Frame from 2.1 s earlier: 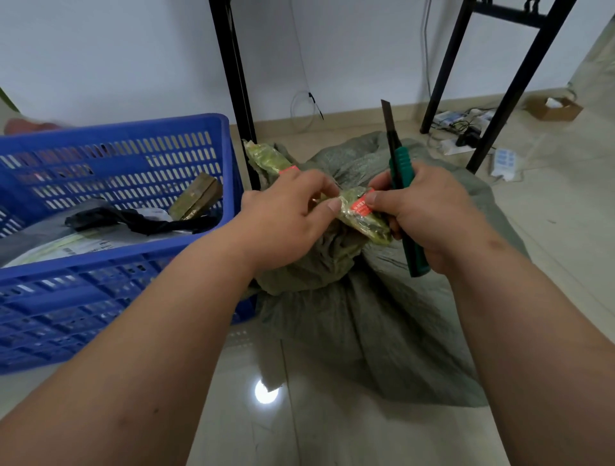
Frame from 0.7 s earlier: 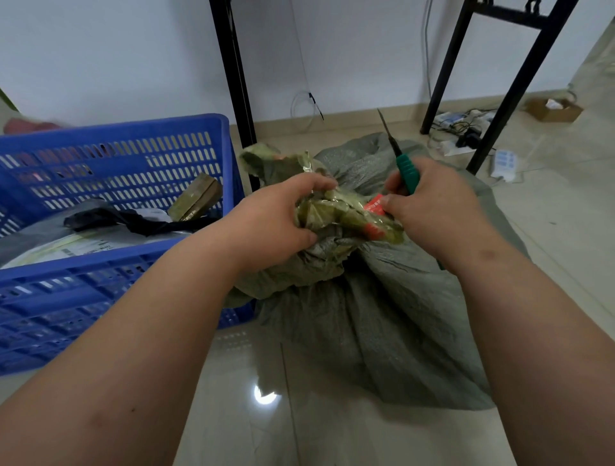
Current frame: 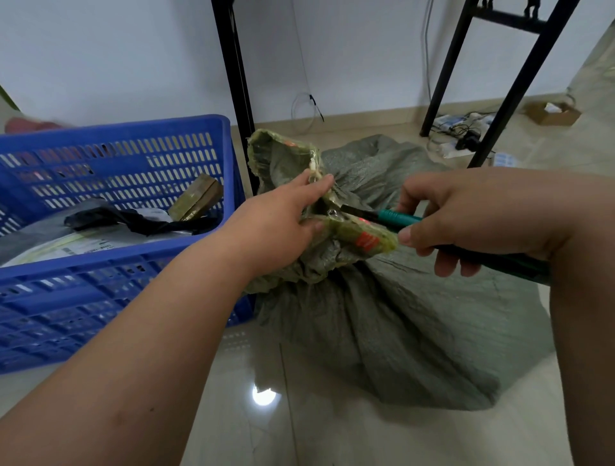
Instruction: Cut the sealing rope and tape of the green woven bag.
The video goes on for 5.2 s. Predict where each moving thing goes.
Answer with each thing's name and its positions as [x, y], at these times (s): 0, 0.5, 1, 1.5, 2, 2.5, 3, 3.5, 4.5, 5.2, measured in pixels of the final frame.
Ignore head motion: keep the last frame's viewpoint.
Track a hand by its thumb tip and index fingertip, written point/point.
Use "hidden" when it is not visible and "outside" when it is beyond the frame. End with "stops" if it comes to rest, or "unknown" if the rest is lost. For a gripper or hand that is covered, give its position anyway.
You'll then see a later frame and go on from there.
green woven bag: [394, 279] [382, 286] [384, 282] [382, 278] [384, 273] [375, 277] [376, 277] [376, 272] [382, 275] [389, 293]
green utility knife: [418, 227] [369, 240] [372, 236] [382, 243] [445, 257] [372, 243] [386, 269] [451, 265] [426, 237] [374, 203]
left hand: [325, 219]/[337, 163] [300, 235]/[338, 197] [300, 239]/[340, 180] [284, 231]/[321, 172] [242, 222]/[272, 167] [267, 231]/[301, 169] [273, 250]/[316, 196] [243, 243]/[267, 184] [279, 242]/[323, 234] [342, 244]/[328, 146]
right hand: [396, 232]/[396, 222] [375, 241]/[370, 241] [377, 239]/[374, 233] [389, 246]/[386, 245] [447, 266]/[441, 258] [369, 249]/[363, 240] [389, 283]/[382, 267] [434, 272]/[431, 266] [407, 227]/[401, 230] [337, 185]/[345, 194]

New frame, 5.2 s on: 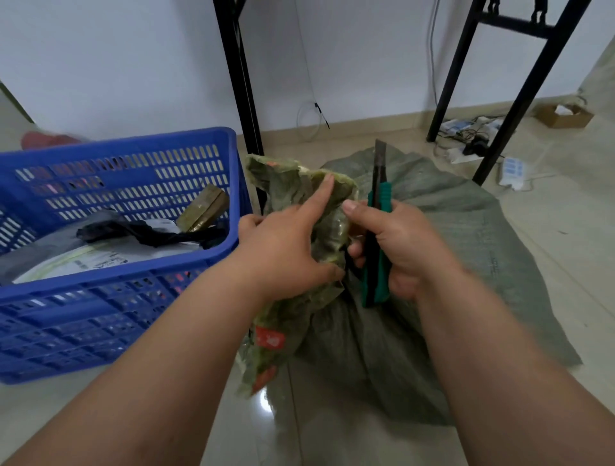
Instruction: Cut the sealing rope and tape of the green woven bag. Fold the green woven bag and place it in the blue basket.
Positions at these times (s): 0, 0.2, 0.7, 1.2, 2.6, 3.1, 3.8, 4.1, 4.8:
green woven bag: [394, 312] [381, 282] [373, 277] [401, 210] hidden hidden hidden hidden hidden
green utility knife: [378, 221] [403, 223] [385, 245] [367, 233] hidden hidden hidden hidden hidden
left hand: [346, 262]/[331, 164] [307, 222]/[307, 175] [274, 227]/[288, 196] [365, 295]/[342, 202] unknown
right hand: [341, 203]/[348, 211] [371, 232]/[375, 223] [384, 258]/[380, 252] [336, 244]/[342, 236] unknown

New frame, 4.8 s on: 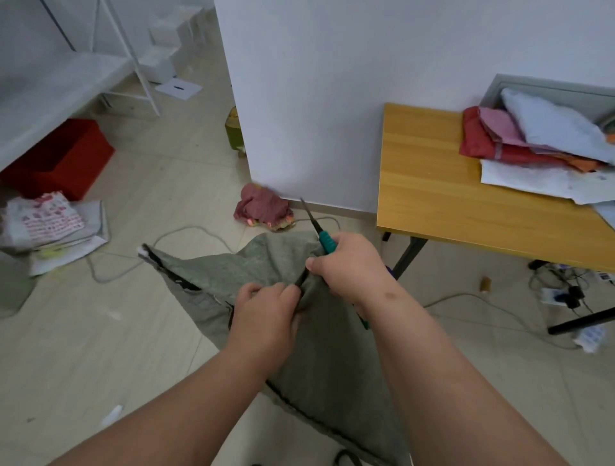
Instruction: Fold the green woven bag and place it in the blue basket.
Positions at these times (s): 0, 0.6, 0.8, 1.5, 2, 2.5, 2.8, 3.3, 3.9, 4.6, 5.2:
green woven bag: [322, 336] [320, 315] [319, 302] [321, 309] [315, 287] [316, 270] [311, 245] [309, 231] [322, 247] [324, 252] [330, 276]
green utility knife: [330, 247] [360, 313] [368, 276] [330, 224] [362, 257] [357, 210] [371, 175] [381, 133] [379, 129] [382, 118] [375, 186]
left hand: [304, 321]/[296, 310] [311, 230]/[304, 240] [287, 206]/[275, 220] [323, 276]/[306, 237] [311, 199]/[310, 216] [282, 276]/[277, 252] [241, 207]/[253, 211] [227, 161]/[238, 166] [263, 168]/[271, 179] [243, 120]/[252, 132] [318, 167]/[314, 172]
right hand: [308, 256]/[309, 253] [352, 319]/[355, 309] [367, 281]/[364, 279] [329, 229]/[325, 227] [353, 263]/[356, 241] [351, 219]/[353, 221] [353, 178]/[362, 182] [362, 141]/[373, 143] [361, 132]/[370, 141] [367, 121]/[373, 128] [344, 209]/[352, 141]

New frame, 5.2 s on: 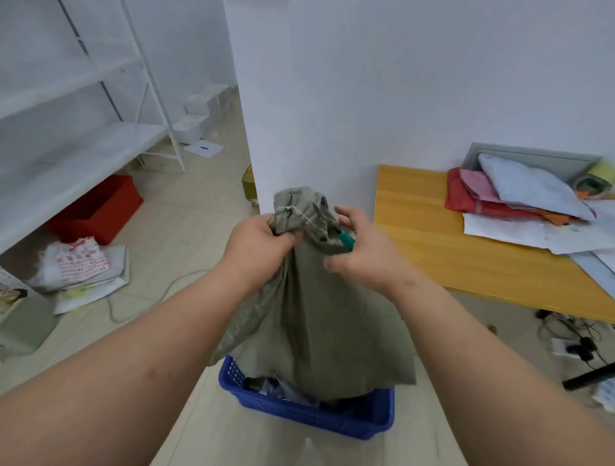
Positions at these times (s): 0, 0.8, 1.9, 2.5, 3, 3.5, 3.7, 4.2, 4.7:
green woven bag: [312, 307] [304, 276] [286, 306] [287, 296] [308, 278] [299, 245] [292, 269] [284, 239] [287, 217]
green utility knife: [346, 240] [380, 171] [356, 219] [368, 189] [369, 168] [417, 107] [372, 160] [382, 105] [411, 81]
left hand: [303, 228]/[301, 230] [260, 177]/[252, 167] [215, 243]/[219, 232] [214, 202]/[209, 213] [260, 178]/[268, 171] [235, 129]/[242, 108] [247, 180]/[262, 166] [245, 132]/[261, 105] [269, 133]/[255, 97]
right hand: [323, 257]/[330, 208] [361, 177]/[369, 169] [354, 233]/[351, 223] [380, 196]/[375, 192] [358, 180]/[358, 182] [393, 118]/[392, 113] [353, 178]/[345, 173] [368, 111]/[365, 100] [387, 86]/[383, 70]

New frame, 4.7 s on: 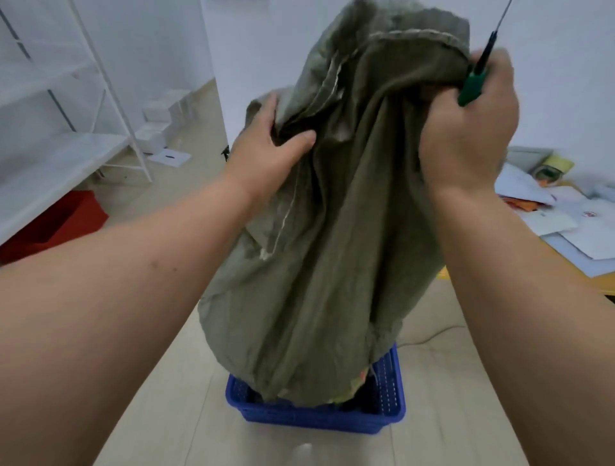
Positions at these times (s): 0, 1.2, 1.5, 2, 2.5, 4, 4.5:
green woven bag: [336, 221] [362, 198] [341, 219] [333, 193] [331, 227] [337, 227] [326, 184]
green utility knife: [473, 86] [408, 147] [386, 188] [392, 196] [399, 205] [401, 205] hidden
left hand: [318, 138]/[288, 104] [367, 110]/[310, 56] [311, 222]/[304, 215] [282, 124]/[296, 121] [291, 143]/[292, 136] [301, 98]/[306, 112] [260, 52]/[269, 65]
right hand: [448, 91]/[444, 77] [412, 73]/[421, 61] [364, 127]/[369, 116] [388, 102]/[397, 89] [374, 143]/[378, 130] [369, 136]/[374, 126] [385, 78]/[397, 66]

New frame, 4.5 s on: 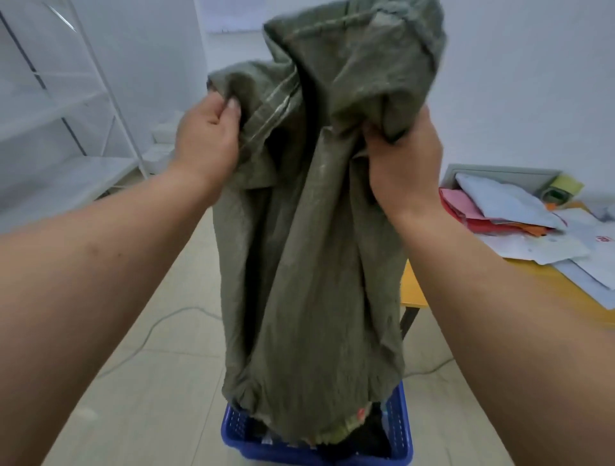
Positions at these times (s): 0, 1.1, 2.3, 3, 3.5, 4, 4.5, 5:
green woven bag: [312, 231] [308, 269] [302, 281] [293, 280] [281, 307] [285, 297] [287, 301] [295, 315]
green utility knife: hidden [386, 232] [366, 219] [379, 223] [364, 265] [389, 243] [362, 247] [370, 232]
left hand: [241, 101]/[252, 113] [278, 187]/[277, 183] [290, 185]/[244, 165] [205, 202]/[212, 205] [282, 227]/[286, 219] [251, 211]/[231, 182] [294, 212]/[293, 179] [278, 232]/[281, 201]
right hand: [370, 125]/[383, 112] [350, 162]/[357, 151] [333, 218]/[346, 186] [376, 230]/[384, 233] [332, 270]/[322, 251] [368, 225]/[362, 226] [317, 231]/[313, 219] [337, 245]/[321, 237]

